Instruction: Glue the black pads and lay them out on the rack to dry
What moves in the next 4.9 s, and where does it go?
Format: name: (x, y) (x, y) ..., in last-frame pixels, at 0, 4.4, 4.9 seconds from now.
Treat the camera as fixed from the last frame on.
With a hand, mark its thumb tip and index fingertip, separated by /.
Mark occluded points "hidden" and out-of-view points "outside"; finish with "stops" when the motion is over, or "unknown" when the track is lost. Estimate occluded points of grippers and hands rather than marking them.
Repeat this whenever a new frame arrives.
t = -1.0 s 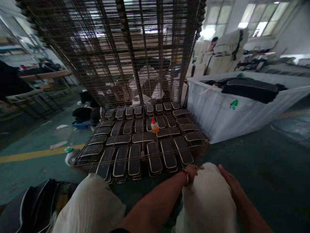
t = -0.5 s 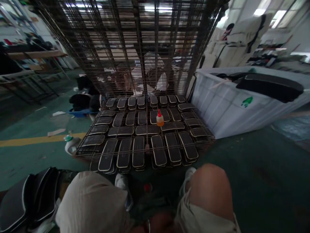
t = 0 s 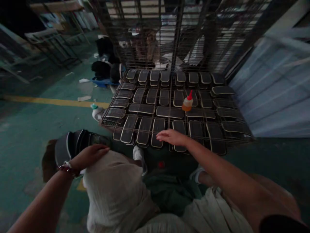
glue squeeze bottle with red nozzle: (187, 103) hidden (220, 124)

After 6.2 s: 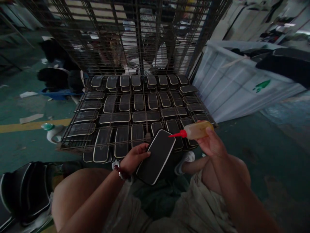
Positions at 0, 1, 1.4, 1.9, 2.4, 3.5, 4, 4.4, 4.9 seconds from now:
glue squeeze bottle with red nozzle: (196, 131) (194, 121) (189, 121) (191, 121) (190, 122) (196, 127) (200, 130) (201, 126) (199, 129)
black pad with white edging: (156, 157) (150, 174) (149, 174) (148, 179) (148, 180) (147, 177) (147, 173) (146, 167) (145, 166)
left hand: (153, 154)/(152, 149) (144, 166)/(147, 159) (144, 166)/(148, 159) (140, 171)/(145, 163) (139, 171)/(145, 163) (138, 168)/(143, 159) (138, 165)/(142, 156) (137, 161)/(139, 152) (137, 159)/(138, 151)
right hand: (207, 127)/(203, 122) (200, 120)/(200, 108) (193, 120)/(195, 103) (198, 112)/(196, 109) (196, 114)/(193, 111) (201, 120)/(197, 115) (209, 123)/(202, 118) (210, 119)/(208, 116) (207, 121)/(205, 119)

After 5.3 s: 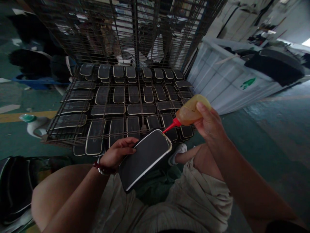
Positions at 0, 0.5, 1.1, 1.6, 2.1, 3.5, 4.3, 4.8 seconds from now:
glue squeeze bottle with red nozzle: (191, 111) (197, 116) (193, 117) (186, 128) (179, 140) (181, 134) (177, 137) (187, 128)
black pad with white edging: (145, 159) (144, 154) (144, 151) (142, 151) (139, 149) hidden (129, 130) (121, 126)
left hand: (137, 151)/(140, 144) (136, 147)/(137, 139) (138, 144)/(137, 138) (137, 143)/(135, 137) (135, 141)/(131, 137) unknown
right hand: (198, 104)/(197, 102) (205, 108)/(202, 106) (202, 111)/(201, 110) (193, 125)/(192, 119) (185, 139)/(186, 127) (186, 137)/(190, 126) (179, 144)/(190, 129) (197, 128)/(186, 123)

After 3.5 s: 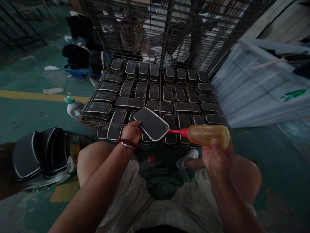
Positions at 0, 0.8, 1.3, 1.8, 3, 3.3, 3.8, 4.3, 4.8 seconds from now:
glue squeeze bottle with red nozzle: (207, 135) (204, 137) (211, 131) (192, 147) (186, 154) (224, 131) (236, 123) (231, 124) (222, 131)
black pad with white edging: hidden (150, 123) (145, 118) hidden (168, 141) (168, 140) (168, 145) (167, 143) (166, 143)
right hand: (214, 140)/(218, 129) (206, 145)/(220, 132) (224, 133)/(210, 126) (204, 146)/(195, 140) (196, 144)/(187, 142) (240, 127)/(226, 123) (246, 125)/(249, 112) (242, 124)/(246, 117) (230, 131)/(233, 125)

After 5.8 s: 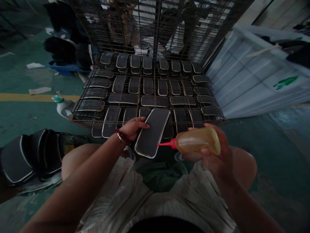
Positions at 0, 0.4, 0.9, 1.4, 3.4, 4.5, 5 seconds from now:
glue squeeze bottle with red nozzle: (196, 141) (192, 151) (197, 125) (190, 117) (265, 103) (254, 103) (254, 101)
black pad with white edging: (153, 133) (151, 130) (153, 131) (157, 132) (211, 87) stops
left hand: (150, 128)/(155, 121) (149, 125)/(151, 120) (150, 127)/(153, 120) (154, 131)/(158, 123) (212, 83)/(214, 82) (204, 81)/(204, 70) (207, 77)/(205, 68)
right hand: (201, 147)/(207, 126) (196, 162)/(204, 134) (204, 128)/(213, 114) (196, 117)/(201, 110) (276, 103)/(270, 100) (263, 102)/(257, 99) (263, 100)/(256, 97)

